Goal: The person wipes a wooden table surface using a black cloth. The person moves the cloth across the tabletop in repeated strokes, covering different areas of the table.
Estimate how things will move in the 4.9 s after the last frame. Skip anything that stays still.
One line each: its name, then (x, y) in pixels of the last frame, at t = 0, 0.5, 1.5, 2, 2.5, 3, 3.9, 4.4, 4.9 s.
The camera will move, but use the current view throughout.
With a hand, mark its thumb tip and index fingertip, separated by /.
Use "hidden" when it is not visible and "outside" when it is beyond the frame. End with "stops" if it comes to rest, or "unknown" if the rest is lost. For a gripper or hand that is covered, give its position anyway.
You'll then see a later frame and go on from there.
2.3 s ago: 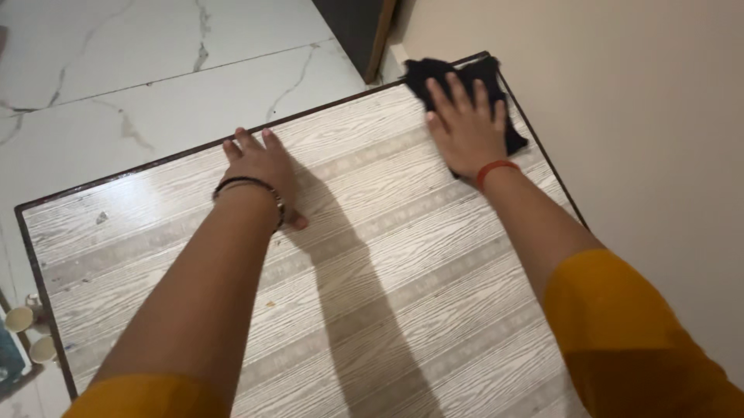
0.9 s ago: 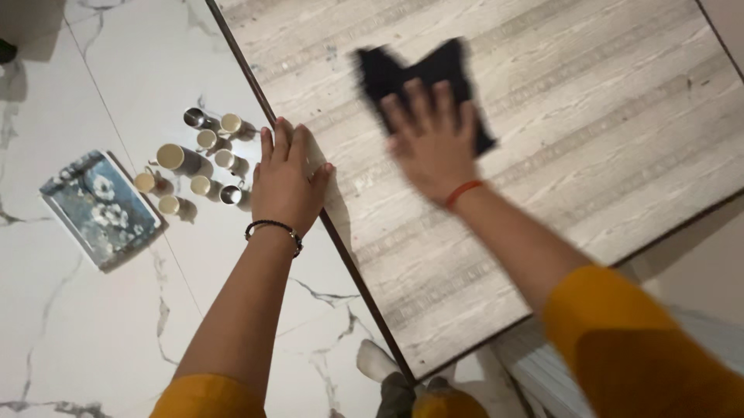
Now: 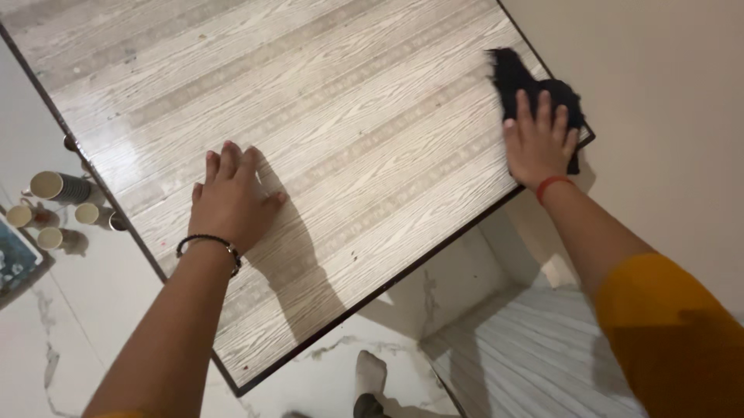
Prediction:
black cloth: (536, 110) (434, 187) (382, 237) (470, 187) (347, 271) (517, 171) (208, 166) (297, 110) (424, 114)
left hand: (283, 198)/(252, 151) (224, 278)/(193, 238) (277, 350)/(236, 296) (286, 335)/(247, 282) (310, 310)/(276, 262) (340, 275)/(312, 225) (185, 209)/(149, 168) (166, 143)/(147, 100) (235, 78)/(231, 35)
right hand: (508, 123)/(523, 92) (406, 224)/(418, 182) (423, 259)/(385, 248) (482, 220)/(469, 183) (375, 297)/(343, 282) (529, 210)/(522, 169) (204, 235)/(182, 202) (267, 137)/(282, 96) (386, 112)/(415, 82)

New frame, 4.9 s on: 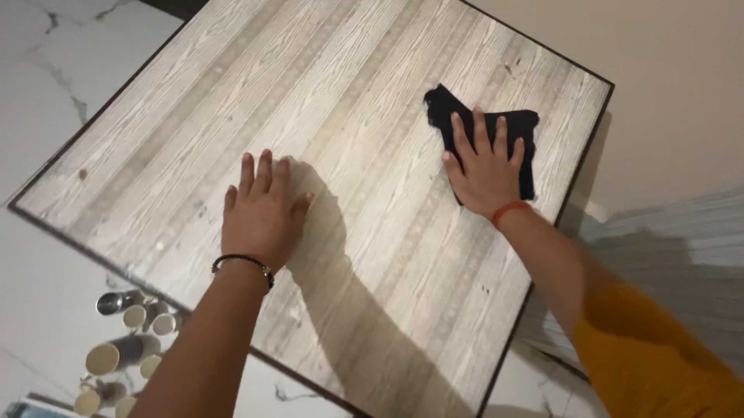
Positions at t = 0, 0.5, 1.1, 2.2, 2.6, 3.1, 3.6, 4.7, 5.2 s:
black cloth: (485, 142) (350, 160) (293, 106) (323, 50) (289, 35) outside outside (407, 193) (562, 90)
left hand: (307, 196)/(282, 158) (253, 176)/(215, 143) (195, 213)/(176, 163) (221, 202)/(152, 124) (220, 199)/(168, 138) (233, 102)/(190, 87) (243, 123)/(192, 114) (368, 226)/(321, 211) (408, 230)/(360, 212)
right hand: (447, 156)/(457, 118) (312, 200)/(303, 160) (262, 139)/(249, 105) (296, 81)/(276, 50) (275, 74)/(248, 48) outside (384, 2)/outside (417, 241)/(383, 218) (529, 111)/(528, 78)

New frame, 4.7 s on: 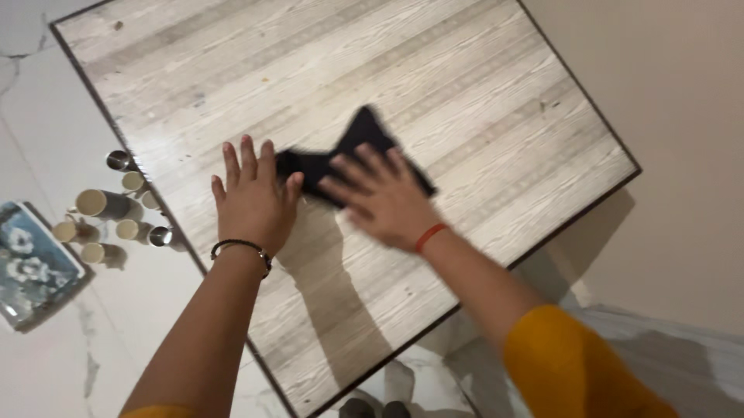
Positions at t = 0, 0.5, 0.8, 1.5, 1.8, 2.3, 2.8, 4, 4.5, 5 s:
black cloth: (356, 165) (568, 138) (492, 162) (374, 264) (493, 204) (364, 303) (240, 327) (133, 158) (50, 1) outside
left hand: (300, 177)/(267, 143) (333, 198)/(301, 161) (305, 243)/(269, 204) (295, 267)/(260, 222) (296, 271)/(261, 225) (229, 302)/(196, 254) (142, 339)/(101, 293) (119, 227)/(77, 198) (54, 89)/(14, 63) (44, 4)/outside
right hand: (343, 214)/(321, 177) (524, 144)/(543, 112) (449, 185)/(460, 141) (371, 315)/(346, 286) (472, 237)/(470, 197) (370, 358)/(341, 330) (231, 404)/(235, 388) (128, 207)/(116, 188) (27, 34)/(6, 3) outside

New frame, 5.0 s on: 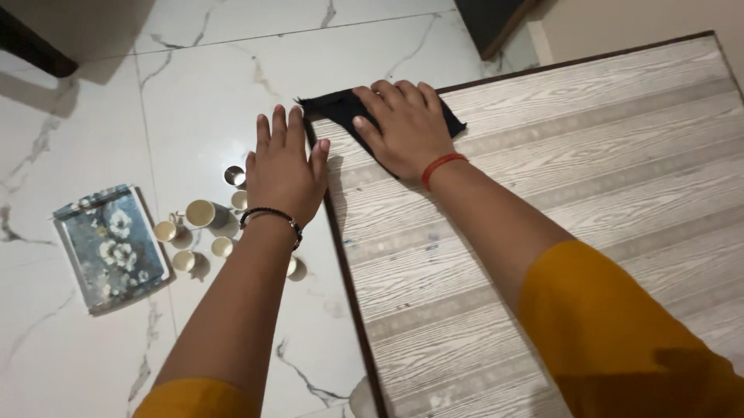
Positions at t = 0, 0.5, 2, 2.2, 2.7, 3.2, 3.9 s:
black cloth: (378, 122) (525, 107) outside outside outside outside outside
left hand: (323, 145)/(294, 112) (440, 128)/(407, 95) (539, 371)/(517, 309) outside/(511, 359) outside outside outside
right hand: (358, 122)/(359, 88) (507, 97)/(503, 87) outside outside outside outside outside

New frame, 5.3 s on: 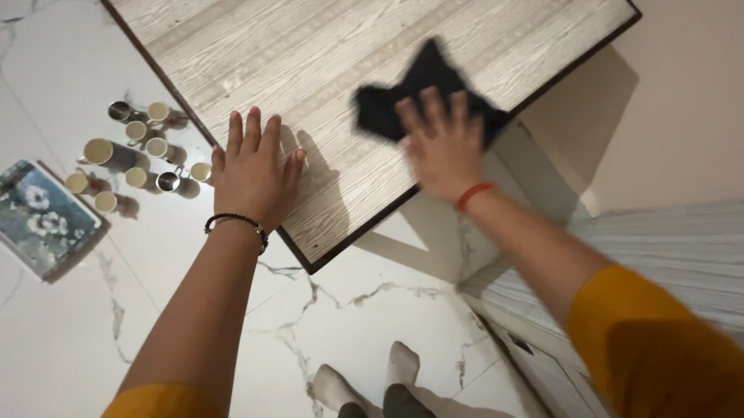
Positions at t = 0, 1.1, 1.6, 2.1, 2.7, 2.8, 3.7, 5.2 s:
black cloth: (428, 102) (293, 60) outside outside outside outside outside outside
left hand: (300, 153)/(274, 118) (238, 99)/(215, 56) (247, 18)/outside outside outside outside outside (285, 67)/(243, 19)
right hand: (406, 142)/(405, 101) (273, 111)/(267, 70) outside outside outside outside outside outside

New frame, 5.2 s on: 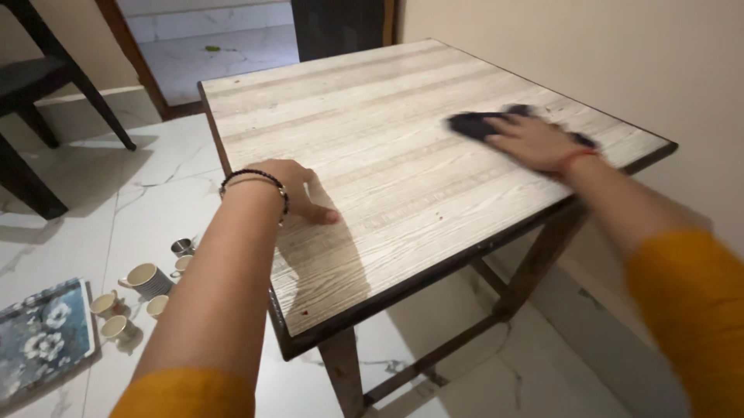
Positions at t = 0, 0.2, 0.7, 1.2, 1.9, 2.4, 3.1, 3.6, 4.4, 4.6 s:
black cloth: (515, 129) (598, 138) (498, 175) (336, 298) (494, 226) (348, 295) (447, 217) (386, 243) (327, 280) (377, 284)
left hand: (339, 228)/(311, 194) (341, 224)/(312, 193) (333, 192)/(314, 187) (310, 218)/(319, 201) (311, 207)/(325, 186) (309, 211)/(318, 194) (207, 369)/(224, 369) (241, 277)/(247, 273) (315, 190)/(316, 185) (313, 191)/(316, 186)
right hand: (491, 141)/(491, 118) (563, 145)/(569, 124) (491, 189)/(488, 163) (336, 337)/(337, 287) (503, 244)/(501, 217) (369, 332)/(365, 286) (460, 225)/(451, 199) (403, 261)/(397, 228) (330, 317)/(326, 276) (384, 318)/(382, 272)

